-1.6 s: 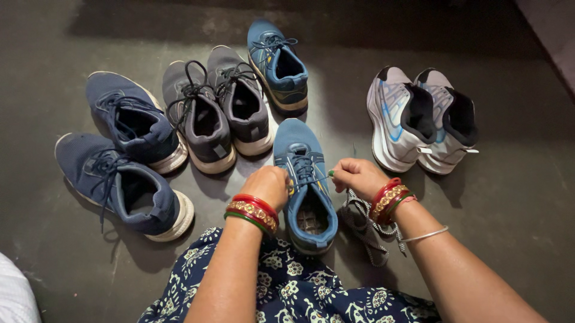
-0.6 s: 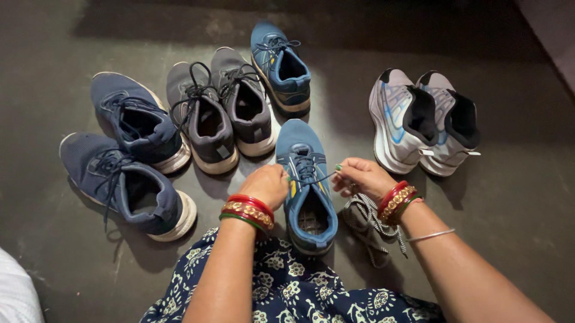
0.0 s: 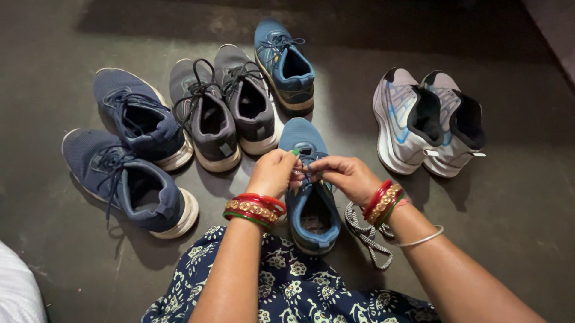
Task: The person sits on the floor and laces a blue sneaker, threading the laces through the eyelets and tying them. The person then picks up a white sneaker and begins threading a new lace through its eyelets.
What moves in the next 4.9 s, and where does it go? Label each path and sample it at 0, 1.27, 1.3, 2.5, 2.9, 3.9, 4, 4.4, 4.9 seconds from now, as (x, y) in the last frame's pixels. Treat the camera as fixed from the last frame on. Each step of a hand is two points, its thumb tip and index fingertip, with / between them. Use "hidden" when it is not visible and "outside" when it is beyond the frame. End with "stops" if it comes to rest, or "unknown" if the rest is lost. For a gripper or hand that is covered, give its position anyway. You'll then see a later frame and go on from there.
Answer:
left hand: (294, 153)/(299, 165) (305, 175)/(307, 167) (303, 174)/(304, 169) (306, 167)/(308, 168) (307, 169)/(309, 170) (275, 176)/(274, 177) (278, 174)/(276, 174) (291, 168)/(291, 174) (291, 169)/(291, 174)
right hand: (320, 175)/(308, 168) (315, 170)/(315, 166) (315, 170)/(315, 166) (314, 175)/(317, 170) (315, 173)/(312, 168) (328, 169)/(330, 159) (329, 171)/(326, 162) (327, 171)/(324, 169) (329, 165)/(325, 161)

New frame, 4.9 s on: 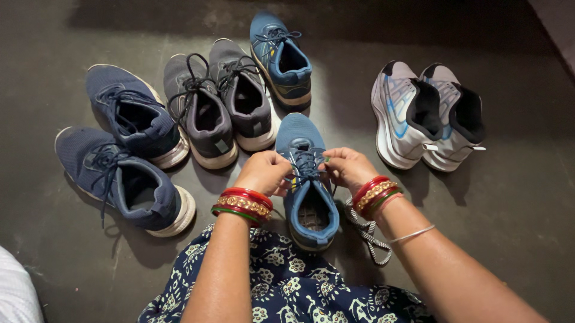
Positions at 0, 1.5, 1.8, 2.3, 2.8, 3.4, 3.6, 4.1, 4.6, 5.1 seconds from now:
teal-blue sneaker with yellow accent: (305, 181) (307, 181) (308, 182) (307, 181) (307, 182) (307, 181) (309, 183) (348, 161) (342, 114) (338, 76)
left hand: (290, 165)/(290, 171) (290, 162)/(287, 166) (296, 170)/(288, 178) (289, 167)/(284, 173) (285, 167)/(281, 172) (284, 157)/(280, 154) (279, 148)/(274, 142) (286, 149)/(282, 143) (295, 151)/(288, 142) (297, 153)/(288, 145)
right hand: (328, 161)/(325, 157) (334, 155)/(330, 152) (330, 157)/(324, 155) (332, 159)/(326, 153) (331, 162)/(325, 156) (319, 207)/(350, 205) (326, 209)/(348, 216) (377, 167)/(389, 180) (367, 120)/(374, 127) (348, 94)/(359, 81)

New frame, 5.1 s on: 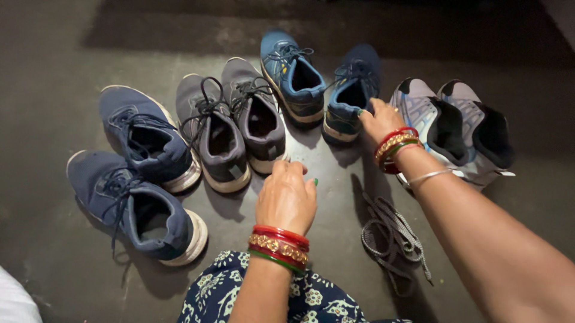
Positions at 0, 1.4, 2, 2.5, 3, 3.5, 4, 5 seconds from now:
white sneaker with blue swoosh: (425, 123) (400, 175) (349, 250) (341, 235) (349, 259) (365, 311) (363, 304) (366, 305)
black-and-white striped shoelace: (393, 238) (393, 238) (393, 238) (393, 238) (393, 238) (393, 238) (390, 234) (422, 254)
left hand: (313, 181)/(303, 172) (324, 170)/(295, 145) (350, 239)/(329, 213) (337, 236)/(327, 213) (348, 253)/(333, 224) (372, 292)/(360, 249) (352, 282)/(344, 247) (372, 273)/(340, 277)
right hand: (363, 112)/(374, 97) (436, 201)/(444, 180) (366, 279)/(364, 267) (351, 289)/(345, 270) (362, 306)/(354, 280) (427, 291)/(420, 273) (393, 287)/(380, 262) (455, 218)/(442, 202)

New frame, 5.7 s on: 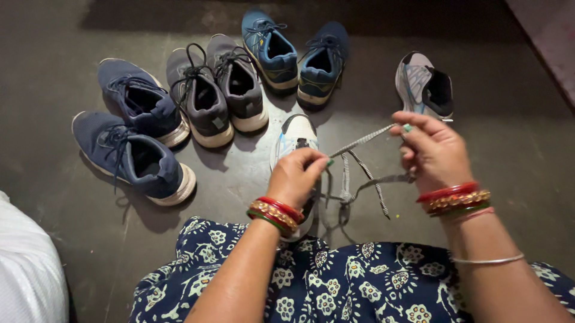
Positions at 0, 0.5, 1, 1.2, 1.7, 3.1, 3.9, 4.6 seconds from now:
black-and-white striped shoelace: (358, 166) (366, 180) (373, 174) (379, 177) (370, 147) (380, 151) stops
left hand: (324, 161)/(323, 160) (277, 137)/(284, 122) (275, 133)/(281, 117) (270, 128)/(277, 114) (324, 152)/(337, 135) (330, 178)/(312, 147) (314, 174)/(296, 143) (319, 174)/(307, 148)
right hand: (406, 128)/(399, 118) (453, 113)/(451, 104) (459, 118)/(454, 109) (520, 106)/(516, 98) (365, 141)/(343, 161) (326, 142)/(323, 141) (320, 142)/(317, 141) (319, 145)/(314, 141)

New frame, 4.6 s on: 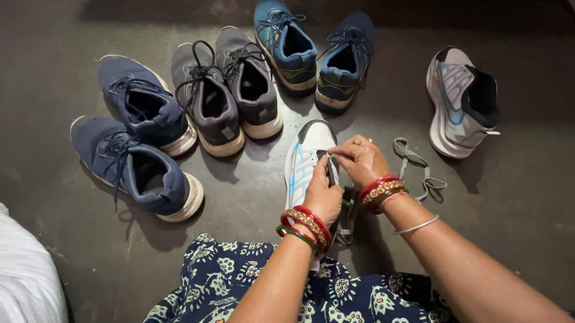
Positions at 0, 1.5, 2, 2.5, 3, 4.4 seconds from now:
left hand: (336, 187)/(323, 158) (342, 180)/(335, 159) (344, 181)/(339, 159) (341, 178)/(334, 160) (346, 179)/(334, 159) (335, 178)/(339, 164)

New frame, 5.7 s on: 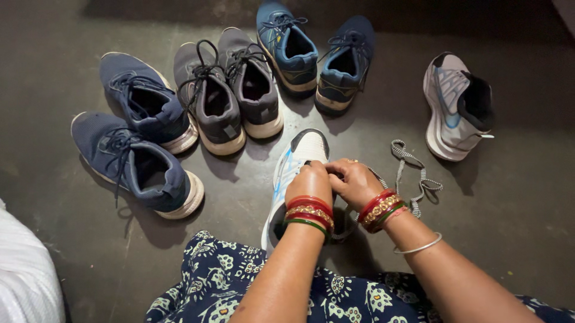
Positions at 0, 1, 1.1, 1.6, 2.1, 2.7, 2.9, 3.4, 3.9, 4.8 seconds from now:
white sneaker with blue swoosh: (296, 181) (293, 182) (293, 183) (311, 198) (308, 203) (313, 198) stops
black-and-white striped shoelace: (409, 175) (403, 179) (403, 180) (406, 186) (404, 194) stops
left hand: (320, 177)/(314, 174) (316, 173)/(314, 174) (319, 173)/(315, 173) (296, 180)/(298, 180) (287, 198)/(286, 194) (307, 194)/(297, 186) (309, 190)/(298, 188) (294, 185)/(294, 188) (291, 186)/(297, 186) (299, 190)/(301, 187)
right hand: (328, 177)/(322, 168) (321, 175)/(319, 165) (321, 176)/(318, 164) (326, 181)/(312, 163) (321, 184)/(311, 177) (324, 180)/(315, 173) (332, 174)/(325, 166) (320, 187)/(317, 181) (337, 183)/(334, 179) (313, 195)/(314, 190)

